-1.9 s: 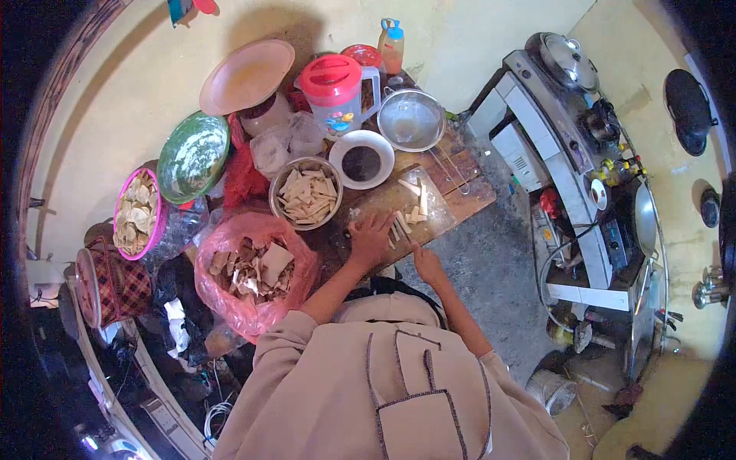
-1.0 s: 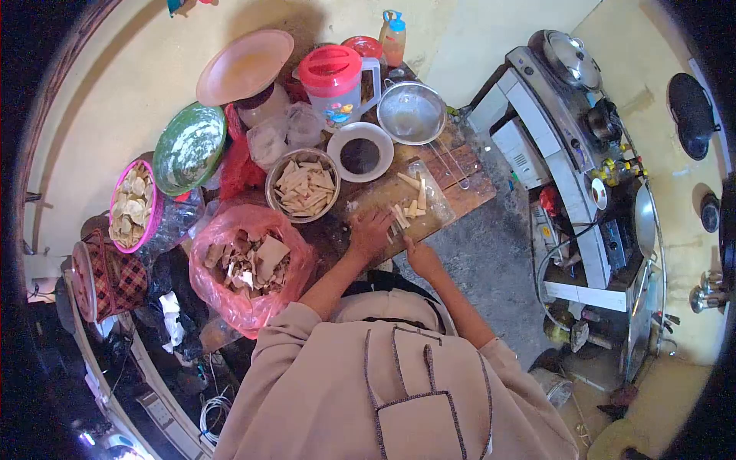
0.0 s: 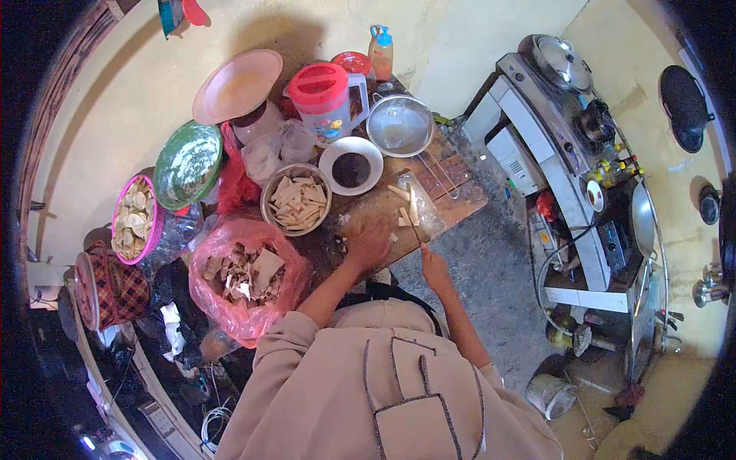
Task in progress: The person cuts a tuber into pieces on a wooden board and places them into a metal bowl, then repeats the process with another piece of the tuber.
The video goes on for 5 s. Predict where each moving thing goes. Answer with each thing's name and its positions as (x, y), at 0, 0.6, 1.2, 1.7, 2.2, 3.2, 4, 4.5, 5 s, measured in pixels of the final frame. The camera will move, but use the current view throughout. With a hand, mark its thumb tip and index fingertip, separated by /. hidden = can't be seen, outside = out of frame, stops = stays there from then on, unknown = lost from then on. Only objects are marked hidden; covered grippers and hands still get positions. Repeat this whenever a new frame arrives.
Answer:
kitchen knife: (416, 235) (418, 238) (422, 226) (422, 218) (420, 217) (427, 214) (398, 238) (379, 239) (380, 238)
bunch of pale tuber strips: (388, 239) (378, 241) (353, 186) hidden hidden hidden hidden hidden hidden
thin tuber strip: hidden hidden (373, 248) (373, 248) (361, 211) hidden hidden hidden hidden
short pale tuber piece: (405, 215) (405, 215) (405, 215) (405, 215) (405, 215) (397, 223) (367, 224) stops
left hand: (389, 244)/(396, 226) (385, 244)/(385, 231) (358, 184)/(356, 191) (372, 246)/(367, 226) (359, 229)/(344, 220) (400, 227)/(392, 219) (375, 237)/(358, 216) (368, 251)/(359, 226) (368, 252)/(358, 226)
right hand: (424, 247)/(422, 256) (425, 252)/(425, 266) (430, 240)/(429, 256) (430, 228)/(431, 248) (430, 227)/(431, 248) (436, 225)/(436, 245) (405, 244)/(410, 247) (387, 248)/(393, 252) (389, 247)/(396, 254)

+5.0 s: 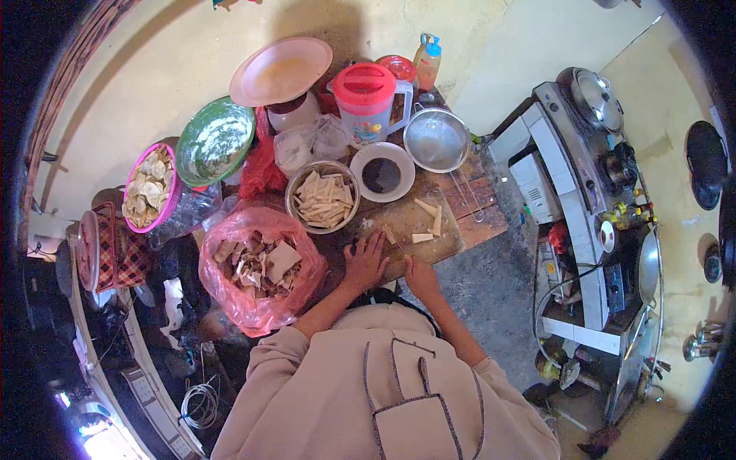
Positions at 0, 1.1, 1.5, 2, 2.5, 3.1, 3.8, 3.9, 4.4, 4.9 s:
kitchen knife: (400, 248) (399, 248) (424, 249) (432, 246) (403, 254) (401, 254) (403, 256) (405, 259) (444, 265) (446, 246)
left hand: (387, 260)/(381, 234) (380, 247)/(378, 225) (385, 228)/(391, 221) (330, 201)/(322, 196) (378, 258)/(377, 235) (380, 260)/(388, 237) (378, 251)/(385, 231) (380, 247)/(387, 230) (389, 250)/(393, 241) (321, 195)/(311, 181)
right hand: (408, 259)/(413, 267) (409, 259)/(409, 272) (430, 263)/(428, 279) (438, 264)/(434, 279) (411, 263)/(412, 267) (412, 262)/(412, 263) (411, 259)/(414, 275) (417, 263)/(421, 286) (454, 277)/(454, 288) (450, 262)/(450, 269)

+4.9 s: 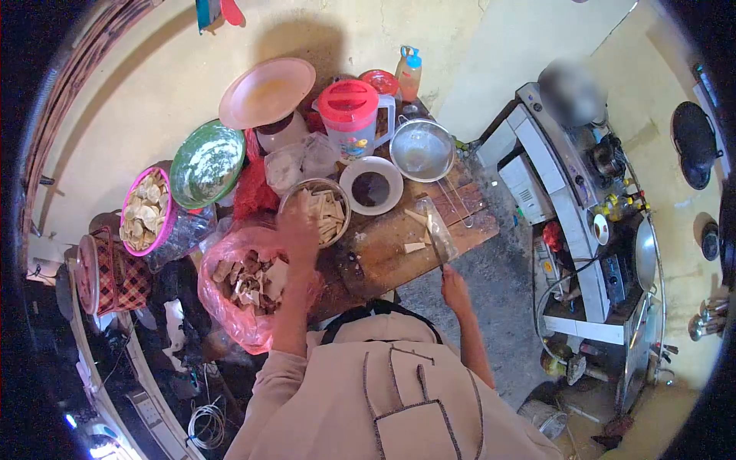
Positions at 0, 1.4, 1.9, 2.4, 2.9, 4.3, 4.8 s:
kitchen knife: (438, 253) (404, 263) (402, 264) (409, 264) (405, 266) (399, 271) (399, 271)
flat tapered tuber piece: (414, 247) (393, 247) (394, 247) hidden hidden hidden hidden
left hand: (312, 212)/(302, 199) (388, 261)/(389, 253) (386, 259)/(390, 250) (436, 257)/(430, 236) (433, 261)/(427, 238) (422, 251)/(419, 234) (423, 253)/(419, 233)
right hand: (444, 269)/(444, 275) (409, 274)/(407, 279) (406, 274)/(404, 279) (405, 274)/(403, 279) (405, 273)/(407, 277) (395, 275)/(396, 278) (397, 274)/(397, 280)

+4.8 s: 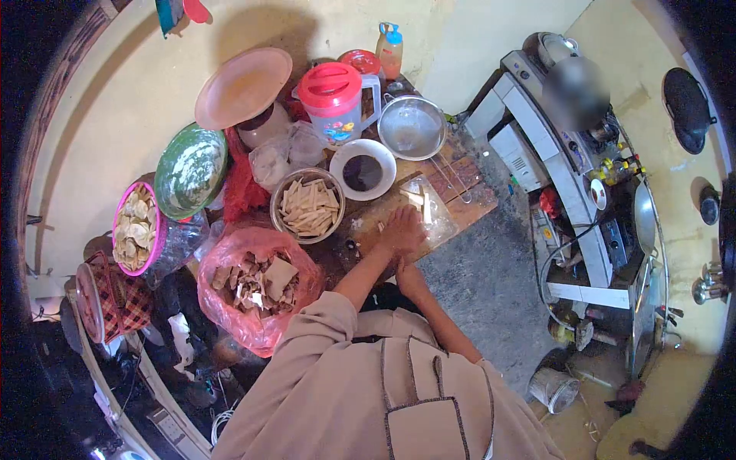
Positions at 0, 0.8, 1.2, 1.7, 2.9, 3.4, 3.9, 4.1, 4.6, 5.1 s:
flat tapered tuber piece: hidden (382, 235) (382, 235) (383, 239) (383, 238) (385, 241) (387, 241) (392, 234) stops
left hand: (424, 234)/(417, 214) (377, 243)/(373, 228) (377, 246)/(371, 229) (382, 248)/(377, 230) (382, 245)/(380, 227) (381, 243)/(382, 224) (385, 249)/(375, 229) (388, 246)/(378, 228) (395, 238)/(392, 233) (398, 252)/(391, 244)
right hand: (399, 258)/(399, 264) (401, 260)/(400, 262) (395, 261)/(395, 269) (397, 262)/(396, 266) (397, 257)/(395, 267) (402, 267)/(402, 273) (407, 265)/(416, 267) (414, 255)/(415, 271) (426, 249)/(429, 270) (423, 254)/(431, 259)

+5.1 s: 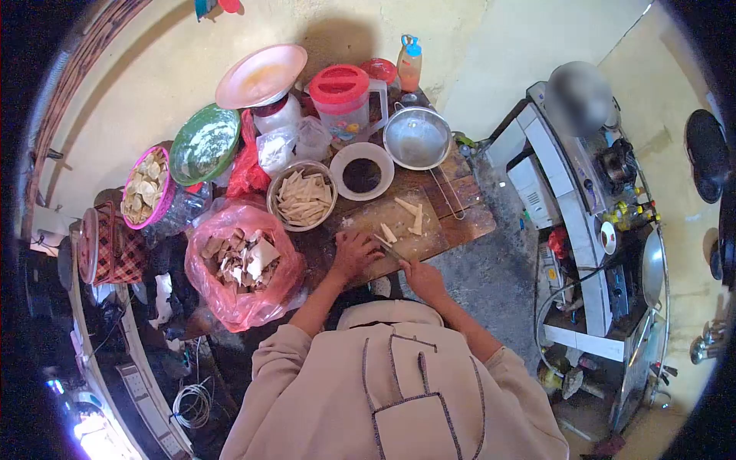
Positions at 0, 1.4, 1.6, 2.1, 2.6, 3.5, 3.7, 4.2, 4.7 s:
kitchen knife: (393, 253) (420, 236) (424, 233) (428, 230) (432, 231) (430, 232) (436, 236) (430, 233) (427, 227)
left hand: (380, 256)/(375, 247) (392, 239)/(394, 231) (396, 226)/(403, 219) (396, 228)/(404, 215) (397, 223)/(400, 216) (406, 224)/(408, 214) (402, 223)/(403, 215) stops
right hand: (405, 263)/(414, 271) (428, 246)/(426, 266) (434, 245)/(431, 266) (438, 244)/(435, 266) (439, 245)/(438, 264) (438, 247)/(433, 268) (442, 250)/(436, 272) (437, 246)/(434, 266) (433, 246)/(432, 263)

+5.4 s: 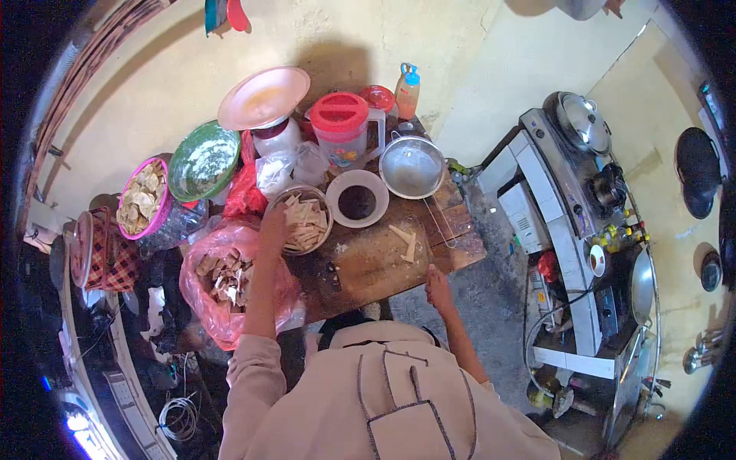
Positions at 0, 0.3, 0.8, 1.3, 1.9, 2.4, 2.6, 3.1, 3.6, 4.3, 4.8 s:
kitchen knife: (429, 253) (429, 254) (418, 271) (397, 268) (378, 275) (377, 274) (377, 274) (376, 274) (378, 274) (366, 280) (369, 282)
long pale tuber piece: (400, 233) (400, 233) (381, 251) (370, 261) (369, 261) (372, 266) (370, 265) (365, 262) (353, 269) (352, 267) (355, 275)
left hand: (292, 216)/(287, 210) (391, 239)/(397, 227) (381, 262)/(374, 247) (371, 264)/(361, 247) (358, 274)/(358, 251) (357, 275)/(364, 251) (357, 273)/(364, 250) (356, 273)/(363, 253) (352, 266)/(351, 248) (345, 279)/(350, 255) (351, 281)/(362, 263)
right hand: (430, 267)/(424, 283) (429, 268)/(424, 279) (420, 282)/(425, 288) (403, 288)/(411, 287) (382, 292)/(389, 290) (383, 289)/(391, 289) (383, 285)/(391, 285) (383, 291)/(391, 287) (385, 290)/(389, 291) (371, 299)/(379, 300) (374, 295)/(382, 300)

